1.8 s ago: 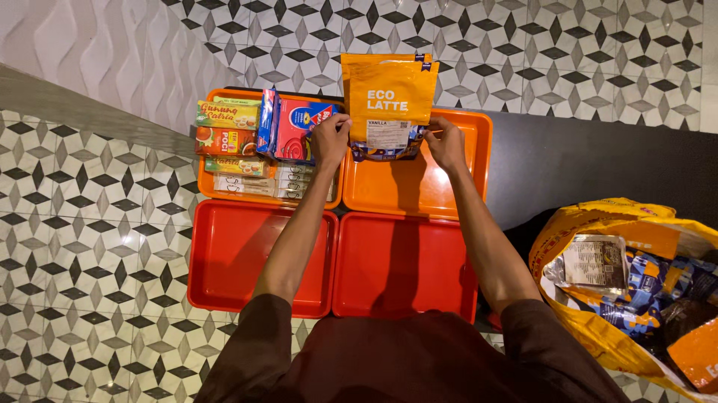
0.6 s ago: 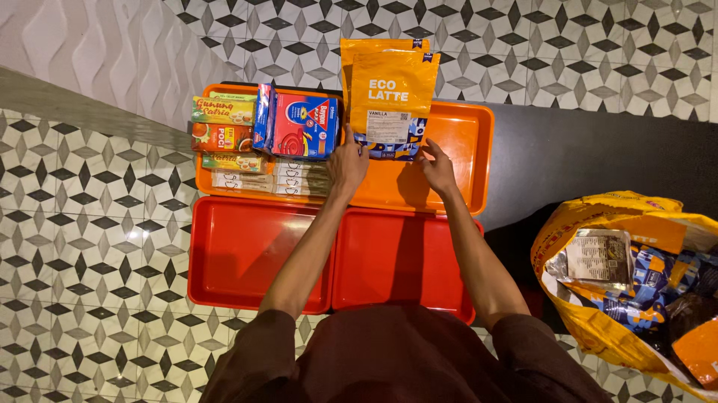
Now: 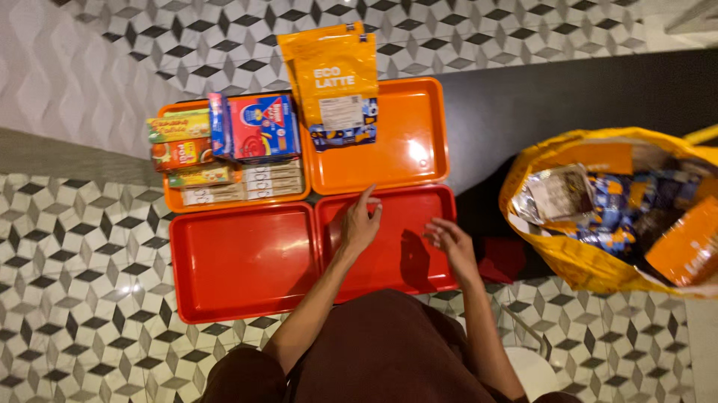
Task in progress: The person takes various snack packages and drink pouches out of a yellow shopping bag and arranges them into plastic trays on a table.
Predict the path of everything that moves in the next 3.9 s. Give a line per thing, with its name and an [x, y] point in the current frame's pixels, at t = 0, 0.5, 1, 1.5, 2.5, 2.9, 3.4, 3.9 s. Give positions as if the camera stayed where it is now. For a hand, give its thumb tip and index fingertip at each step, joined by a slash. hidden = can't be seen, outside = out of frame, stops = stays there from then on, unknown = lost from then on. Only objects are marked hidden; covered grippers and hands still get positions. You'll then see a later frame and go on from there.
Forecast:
silver foil pouch: [559, 194] [559, 194] [559, 194] [576, 214] [608, 220] [608, 220] [544, 190] [550, 205]
yellow and blue Eco Latte pouch: [609, 199] [609, 199] [609, 199] [609, 199] [609, 199] [602, 193] [570, 202] [646, 209]
left hand: [378, 207]/[371, 185] [464, 244]/[469, 225] [598, 252]/[609, 243] [615, 198]/[628, 173] [612, 175]/[616, 165] [610, 197]/[641, 177] [534, 211]/[528, 203] [535, 207]/[525, 201]
right hand: [441, 229]/[435, 219] [512, 275]/[502, 261] [671, 314]/[655, 293] outside [673, 266]/[666, 249] [590, 203]/[603, 189] [583, 211]/[614, 197] [668, 222]/[711, 209]

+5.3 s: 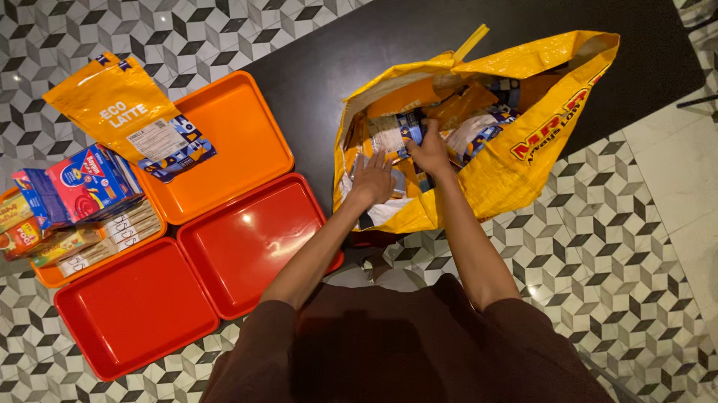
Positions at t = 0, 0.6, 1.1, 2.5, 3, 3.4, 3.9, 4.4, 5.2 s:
yellow Eco Latte caramel pouch: [404, 105] [411, 101] [427, 108] [464, 129] [377, 158] [275, 188] [177, 166] [192, 166] [196, 161]
silver foil pouch: [393, 182] [399, 185] [399, 181] [387, 141] stops
left hand: [392, 181]/[388, 159] [397, 182]/[394, 169] [401, 168]/[384, 164] [420, 206]/[394, 170] [362, 237]/[327, 191] [294, 250]/[255, 225] [201, 213]/[164, 199] [185, 192]/[157, 187] [147, 177]/[144, 177]
right hand: [409, 139]/[423, 121] [426, 110]/[450, 95] [458, 99]/[456, 80] [465, 157]/[468, 136] [397, 182]/[392, 161] [299, 193]/[292, 185] [194, 172]/[195, 166] [200, 159]/[200, 155] [183, 128]/[183, 129]

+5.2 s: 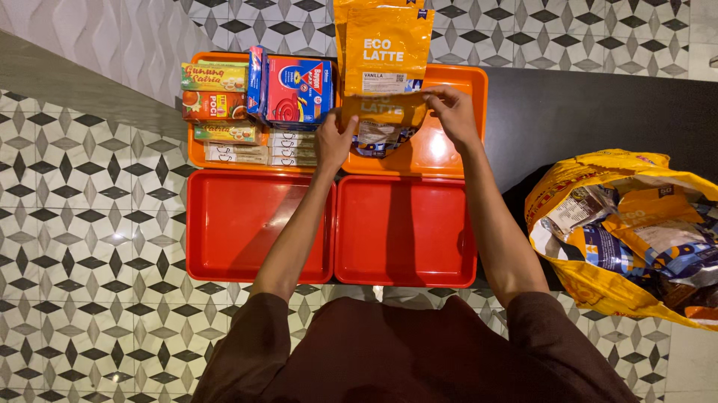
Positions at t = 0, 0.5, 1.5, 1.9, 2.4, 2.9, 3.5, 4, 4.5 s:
yellow Eco Latte caramel pouch: [384, 121] [382, 116] [396, 102] stops
silver foil pouch: [579, 209] [579, 209] [579, 209] [579, 209] [589, 211] [585, 216] [606, 211] [700, 232] [610, 201]
left hand: [355, 115]/[343, 111] [343, 91]/[340, 89] [477, 191]/[484, 179] [606, 228]/[621, 221] [594, 206]/[582, 187] [576, 206]/[560, 185] [582, 210]/[566, 198] [628, 238]/[619, 222] [536, 215]/[530, 207]
right hand: [429, 96]/[424, 94] [433, 92]/[440, 79] [606, 296]/[593, 275] outside outside [622, 219]/[638, 203] [649, 214]/[641, 212] outside [697, 210]/[690, 202]

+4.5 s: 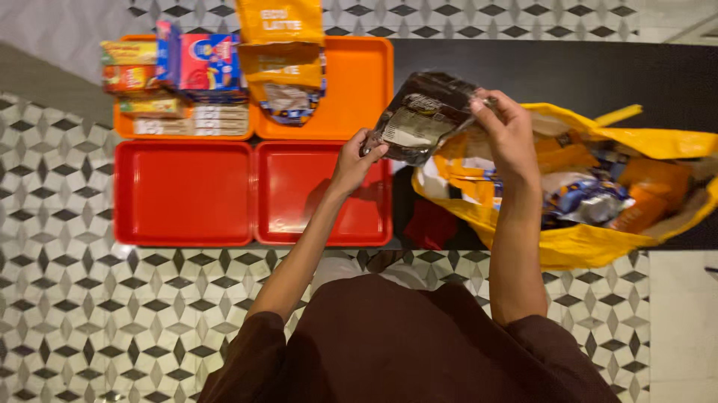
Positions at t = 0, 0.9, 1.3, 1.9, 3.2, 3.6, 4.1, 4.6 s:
silver foil pouch: [424, 116] [280, 94] [285, 96] stops
orange and brown Ecolatte pouch: [639, 207] [639, 207] [639, 207] [639, 207] [639, 207] [639, 207] [639, 207] [612, 210]
left hand: [385, 147]/[382, 141] [267, 111]/[264, 111] [272, 119]/[271, 118] [269, 114]/[263, 106] [386, 175]/[395, 172] [479, 187]/[488, 188] [556, 212]/[583, 175] [551, 219]/[589, 174]
right hand: [476, 106]/[472, 102] [300, 80]/[298, 80] [302, 82]/[303, 82] [314, 97]/[319, 83] [420, 225]/[420, 217] [521, 237]/[516, 225] [630, 212]/[639, 200] [589, 227]/[599, 219]

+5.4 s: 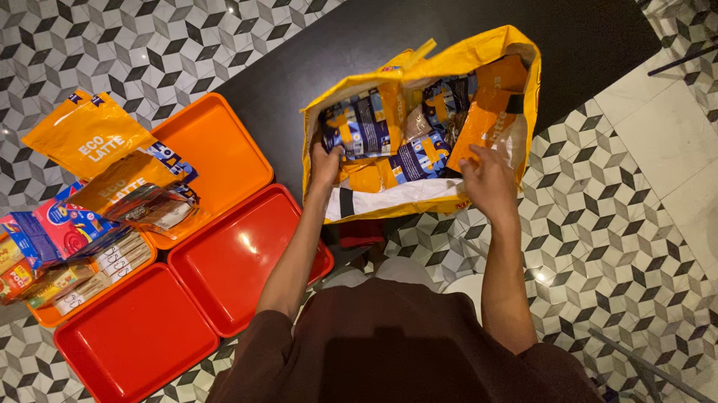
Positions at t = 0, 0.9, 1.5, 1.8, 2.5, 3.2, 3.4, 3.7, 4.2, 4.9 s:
orange and brown Ecolatte pouch: [485, 137] [474, 131] [473, 126] [475, 139] [462, 143] [438, 145] [430, 136] [441, 107] [406, 125] [319, 143]
yellow and blue Eco Latte pouch: [413, 160] [427, 154] [427, 155] [424, 156] [362, 154] [359, 166] [356, 149] stops
left hand: [343, 142]/[334, 135] [422, 183]/[418, 132] [420, 181]/[416, 130] [413, 182]/[417, 132] [374, 183]/[342, 130] [349, 169]/[324, 140] [374, 172]/[353, 140] [417, 199]/[389, 143] [383, 161]/[382, 139] [271, 171]/[283, 151]
right hand: [464, 161]/[473, 148] [446, 163]/[450, 153] [457, 161]/[453, 149] [494, 153]/[501, 138] [470, 155]/[488, 146] [465, 152]/[467, 150] [463, 142]/[463, 143] [467, 131]/[467, 133] [394, 156]/[394, 146] [382, 168]/[375, 151]

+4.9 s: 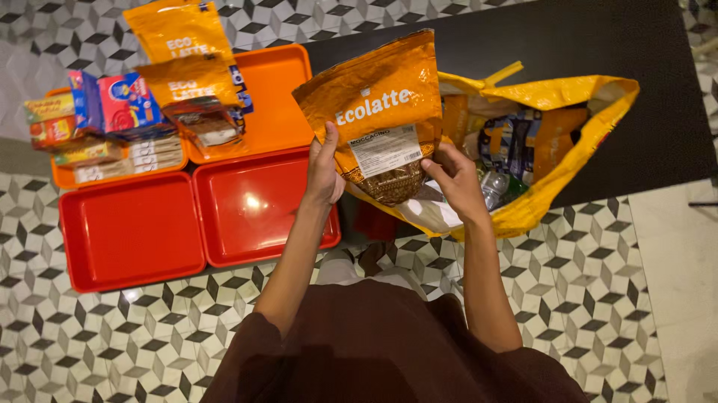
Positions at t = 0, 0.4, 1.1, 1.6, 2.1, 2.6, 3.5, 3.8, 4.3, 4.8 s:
orange and brown Ecolatte pouch: [376, 121] [331, 128] [298, 87] [270, 41] [272, 42] [275, 50] [267, 46] [266, 49] [271, 55] [250, 40]
left hand: [329, 126]/[345, 114] [282, 129]/[300, 116] [287, 167]/[276, 143] [280, 117]/[254, 92] [291, 96]/[258, 88] [290, 94]/[258, 90] [286, 88]/[255, 82] [289, 93]/[260, 85] [284, 94]/[256, 81] [306, 98]/[288, 69]
right hand: [424, 163]/[422, 147] [385, 161]/[383, 156] [340, 131]/[337, 135] [317, 75]/[312, 78] [311, 66]/[306, 71] [309, 69]/[305, 70] [295, 26]/[299, 37] [290, 23]/[289, 24] [304, 26]/[310, 6] [371, 89]/[373, 78]

